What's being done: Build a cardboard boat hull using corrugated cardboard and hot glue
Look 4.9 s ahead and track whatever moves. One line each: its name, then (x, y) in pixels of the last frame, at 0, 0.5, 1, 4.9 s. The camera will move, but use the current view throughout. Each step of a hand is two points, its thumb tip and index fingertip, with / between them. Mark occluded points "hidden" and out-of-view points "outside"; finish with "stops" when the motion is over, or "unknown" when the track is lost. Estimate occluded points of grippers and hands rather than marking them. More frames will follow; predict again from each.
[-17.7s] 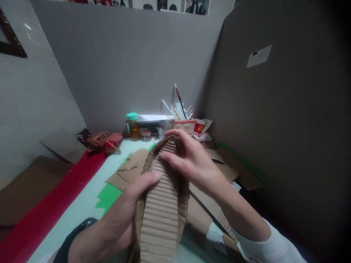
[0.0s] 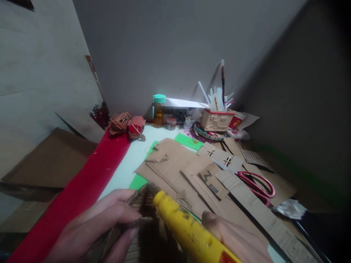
corrugated cardboard boat hull: (146, 237) (142, 233) (134, 225) (211, 259)
left hand: (123, 218)/(139, 223) (123, 214)/(127, 211) (129, 199)/(120, 198) (189, 215)/(184, 251)

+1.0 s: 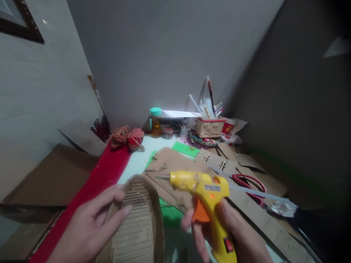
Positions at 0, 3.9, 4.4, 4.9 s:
corrugated cardboard boat hull: (136, 230) (198, 247) (201, 251) (175, 249)
left hand: (131, 206)/(123, 206) (182, 215)/(178, 245) unknown

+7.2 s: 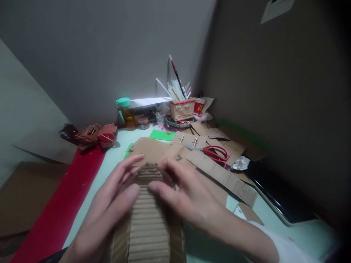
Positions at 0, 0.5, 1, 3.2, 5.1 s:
corrugated cardboard boat hull: (148, 225) (157, 211) (138, 192) (135, 186) (150, 198)
left hand: (139, 173)/(141, 156) (138, 181)/(171, 188) (119, 160)/(154, 162) (130, 163)/(145, 159) (123, 161)/(137, 153)
right hand: (151, 182)/(153, 183) (167, 156)/(170, 155) (170, 156)/(172, 145) (118, 239)/(128, 243) (156, 175)/(156, 152)

